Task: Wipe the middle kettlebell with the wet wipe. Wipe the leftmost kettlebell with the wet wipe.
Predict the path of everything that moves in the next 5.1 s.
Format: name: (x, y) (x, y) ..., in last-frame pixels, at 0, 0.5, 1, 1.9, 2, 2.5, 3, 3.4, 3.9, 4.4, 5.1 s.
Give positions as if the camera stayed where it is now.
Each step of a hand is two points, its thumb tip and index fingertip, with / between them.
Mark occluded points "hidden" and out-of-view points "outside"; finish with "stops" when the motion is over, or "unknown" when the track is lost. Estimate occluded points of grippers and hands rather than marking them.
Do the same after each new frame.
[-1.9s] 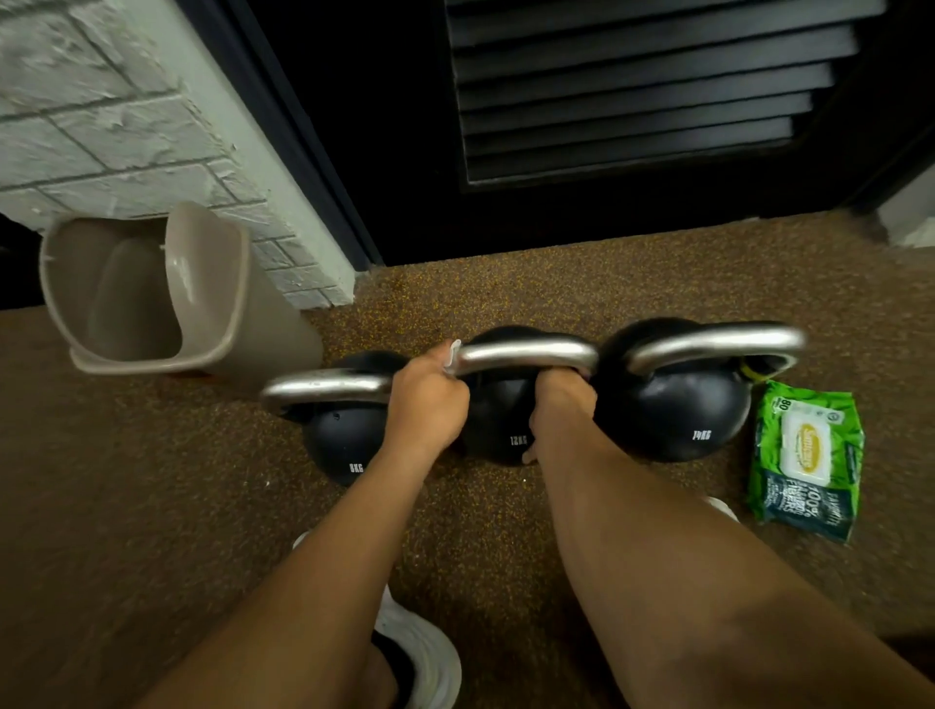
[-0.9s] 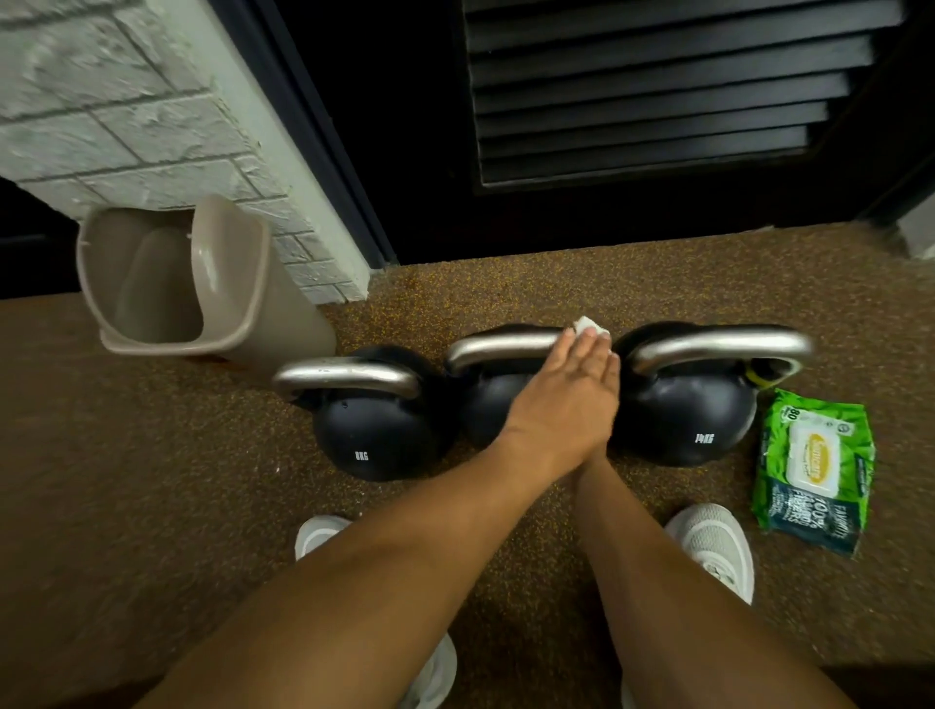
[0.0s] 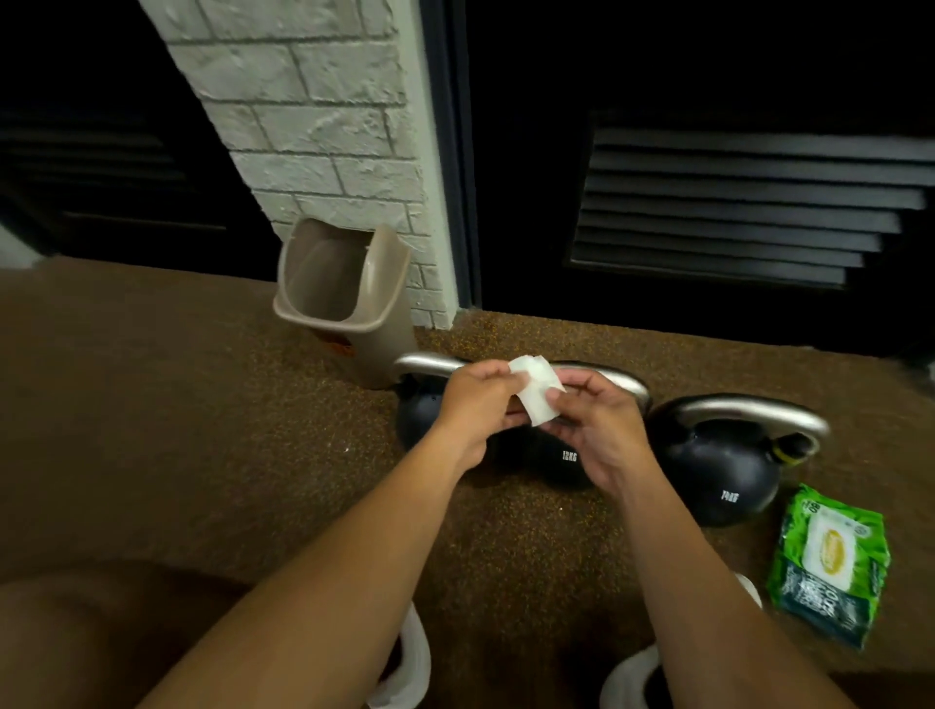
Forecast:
white wet wipe: (538, 389) (504, 359) (489, 355) (523, 342) (516, 342) (528, 332) (528, 340) (526, 335) (534, 329) (528, 332) (524, 335)
left hand: (525, 377)/(527, 374) (509, 343)/(496, 341) (488, 346)/(484, 324) (502, 343)/(512, 305) (504, 347)/(516, 306) (516, 336)/(522, 329) (519, 339)/(525, 321) (507, 315)/(510, 311) (511, 324)/(515, 308) (522, 332)/(512, 311) (527, 354)/(513, 318)
right hand: (548, 393)/(549, 378) (518, 357)/(523, 339) (501, 362)/(514, 346) (525, 349)/(538, 332) (523, 349)/(539, 331) (530, 342)/(530, 314) (522, 360)/(529, 304) (549, 336)/(574, 309) (551, 355)/(556, 340) (533, 363)/(539, 343) (546, 357)/(533, 335)

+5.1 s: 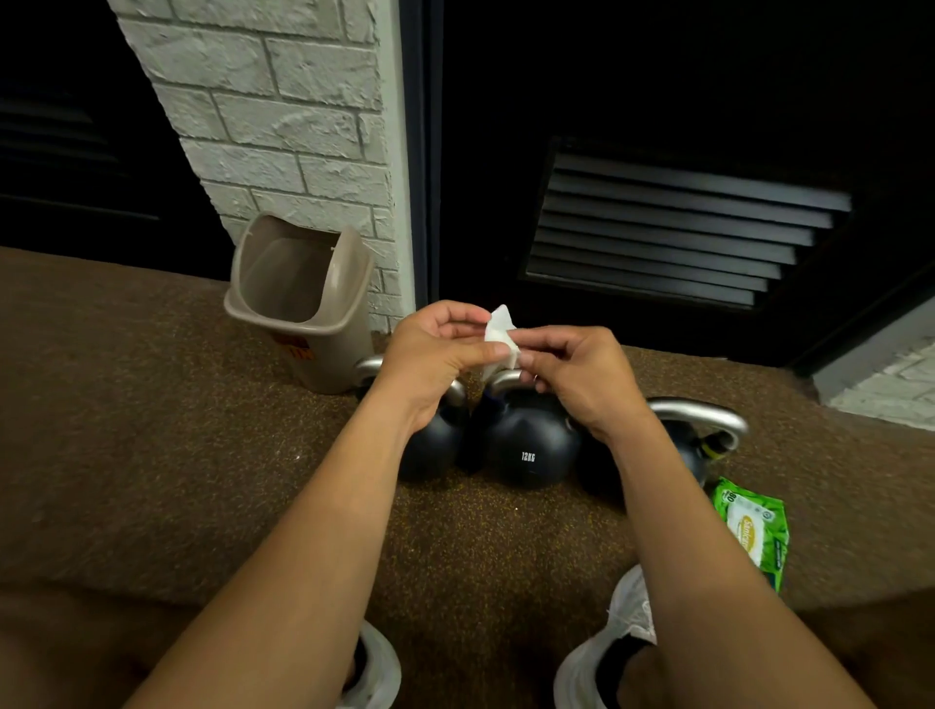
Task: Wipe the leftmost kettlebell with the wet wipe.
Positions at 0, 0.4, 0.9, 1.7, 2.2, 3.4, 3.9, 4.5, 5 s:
white wet wipe: (501, 338) (513, 352) (526, 354) (536, 333) (532, 342) (489, 358) (455, 339) (434, 372) (432, 377)
left hand: (505, 355)/(491, 321) (492, 371)/(497, 335) (511, 359)/(512, 340) (495, 320)/(497, 303) (497, 315)/(510, 315) (485, 335)/(487, 324) (453, 351)/(448, 345) (324, 410)/(330, 387) (382, 413)/(366, 407)
right hand: (521, 358)/(509, 338) (542, 330)/(523, 330) (561, 308)/(539, 317) (551, 311)/(547, 307) (544, 330)/(555, 320) (498, 345)/(491, 321) (464, 336)/(463, 326) (433, 384)/(429, 359) (433, 379)/(432, 360)

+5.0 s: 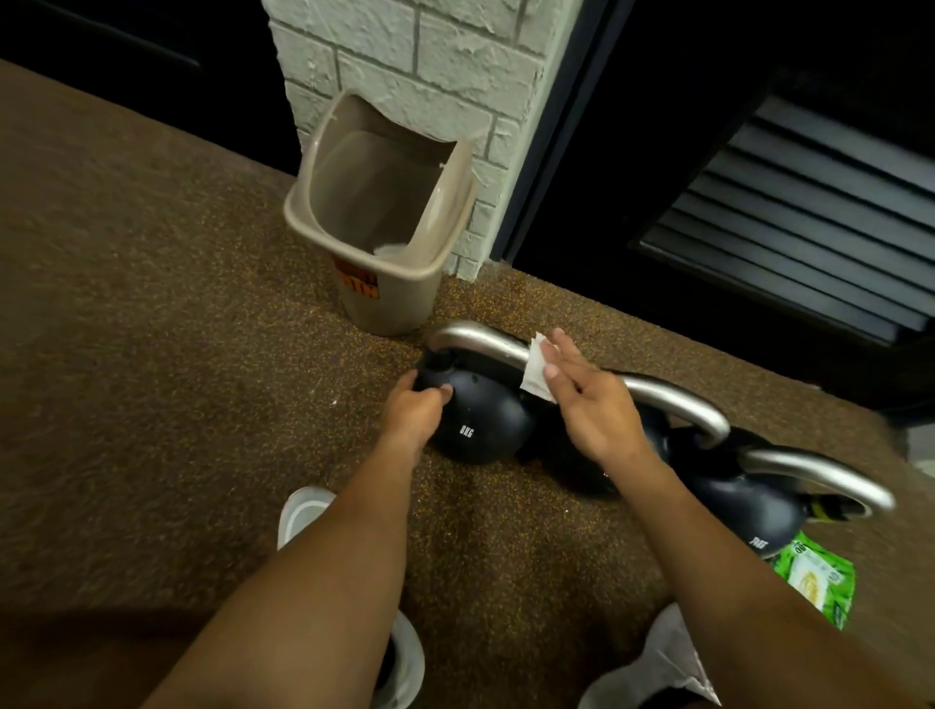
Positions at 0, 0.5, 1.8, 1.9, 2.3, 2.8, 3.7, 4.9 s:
white wet wipe: (539, 368) (488, 344) hidden hidden hidden hidden (456, 341) (543, 415)
left hand: (455, 387)/(429, 369) (479, 415)/(421, 369) (473, 420)/(426, 381) (463, 419)/(433, 390) (480, 416)/(423, 381) (472, 422)/(429, 385) (482, 418)/(431, 384) (501, 429)/(429, 366)
right hand: (544, 373)/(540, 344) (492, 352)/(485, 308) (416, 357)/(427, 359) (410, 366)/(417, 361) (412, 351)/(424, 347) (409, 372)/(421, 368) (468, 346)/(453, 316) (547, 417)/(532, 408)

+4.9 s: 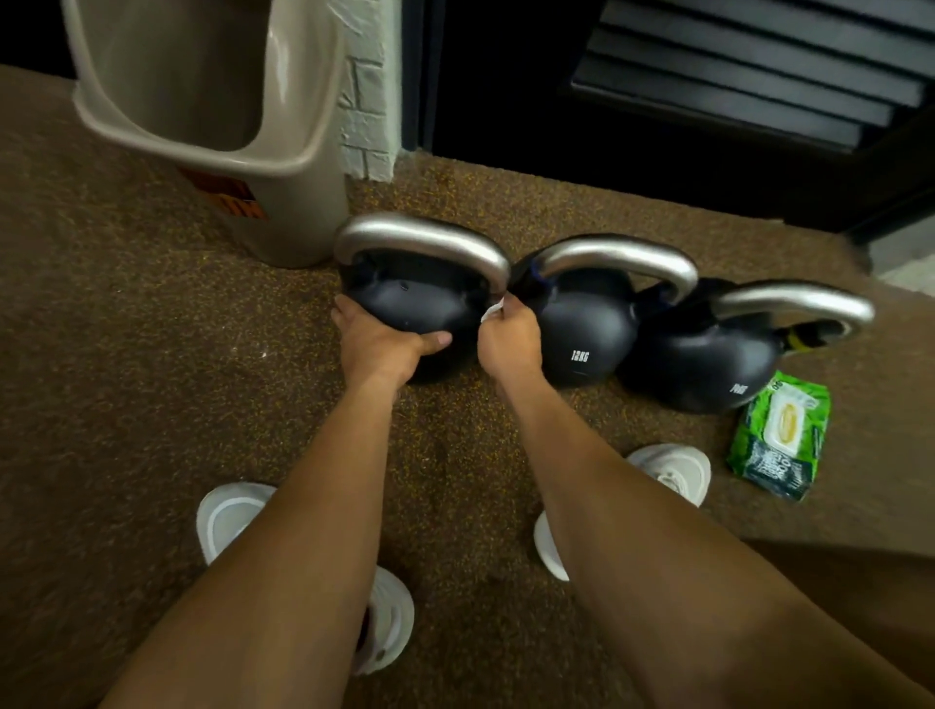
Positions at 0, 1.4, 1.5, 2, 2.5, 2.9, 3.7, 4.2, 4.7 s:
white wet wipe: (492, 310) (409, 234) (375, 230) (404, 250) (366, 246) (337, 244) (444, 256) (343, 285) (401, 271)
left hand: (449, 337)/(353, 287) (445, 337)/(337, 296) (444, 336)/(339, 293) (448, 338)/(335, 299) (384, 342)/(345, 295) (368, 343)/(343, 305) (462, 294)/(460, 259) (350, 307)/(345, 298) (408, 288)/(397, 264)
right hand: (496, 311)/(479, 305) (430, 255)/(407, 197) (399, 248)/(376, 195) (453, 272)/(404, 229) (350, 286)/(326, 255) (369, 290)/(357, 274) (497, 282)/(429, 290) (479, 244)/(409, 232) (463, 240)/(424, 213)

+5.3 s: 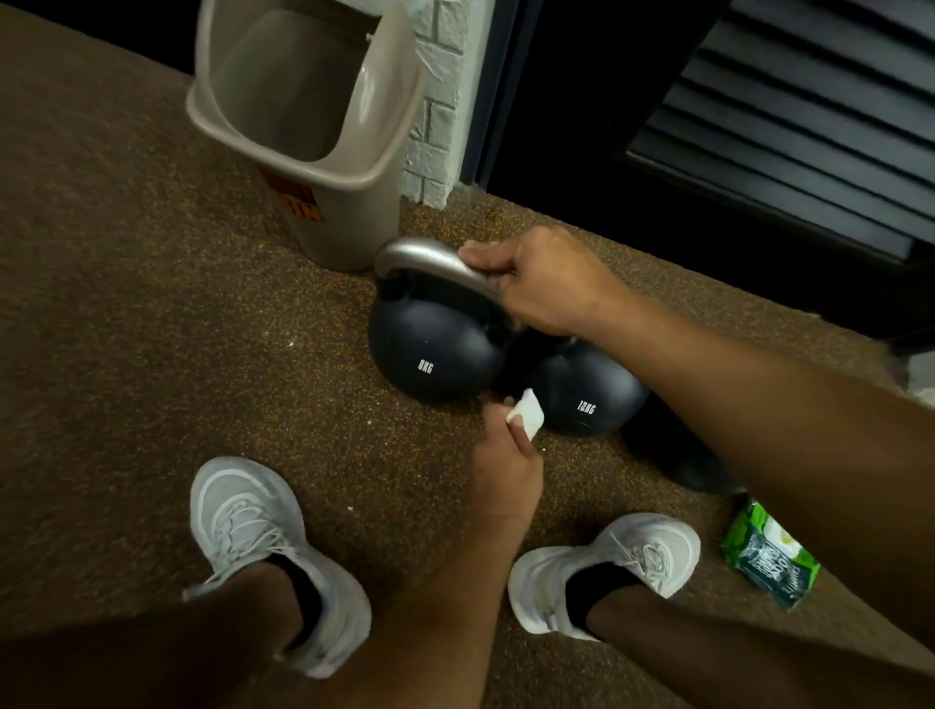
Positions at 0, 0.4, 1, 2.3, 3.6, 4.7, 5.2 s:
white wet wipe: (527, 414) (492, 314) (479, 301) (492, 309) (467, 294) (445, 315) (445, 313)
left hand: (515, 420)/(511, 412) (489, 321)/(490, 304) (472, 303)/(479, 277) (481, 310)/(498, 291) (453, 290)/(464, 268) (417, 313)/(437, 298) (352, 347)/(361, 320)
right hand: (491, 279)/(454, 244) (492, 269)/(460, 243) (492, 271)/(457, 251) (474, 262)/(453, 251) (493, 284)/(458, 250) (439, 335)/(440, 330) (449, 314)/(452, 308)

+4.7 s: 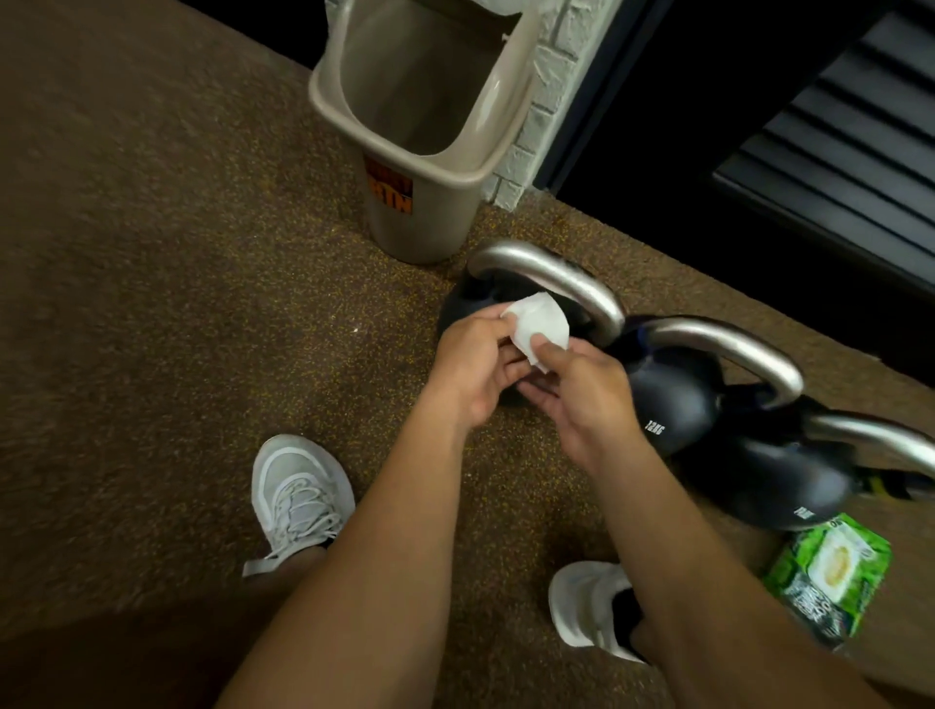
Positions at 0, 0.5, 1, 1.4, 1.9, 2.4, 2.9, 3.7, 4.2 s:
white wet wipe: (538, 325) (536, 322) (477, 281) (582, 245) (560, 268) (563, 271) (585, 272) (501, 245) hidden
left hand: (510, 319)/(529, 306) (432, 344)/(445, 319) (442, 340)/(456, 332) (526, 315)/(462, 293) (540, 352)/(456, 300) (539, 355)/(444, 308) (540, 350)/(446, 305) (539, 354)/(444, 309) (538, 327)/(449, 296)
right hand: (533, 344)/(530, 338) (539, 323)/(542, 317) (480, 296)/(494, 279) (601, 252)/(588, 229) (564, 289)/(558, 253) (569, 277)/(557, 241) (584, 271)/(576, 281) (520, 261)/(499, 240) (446, 294)/(440, 282)

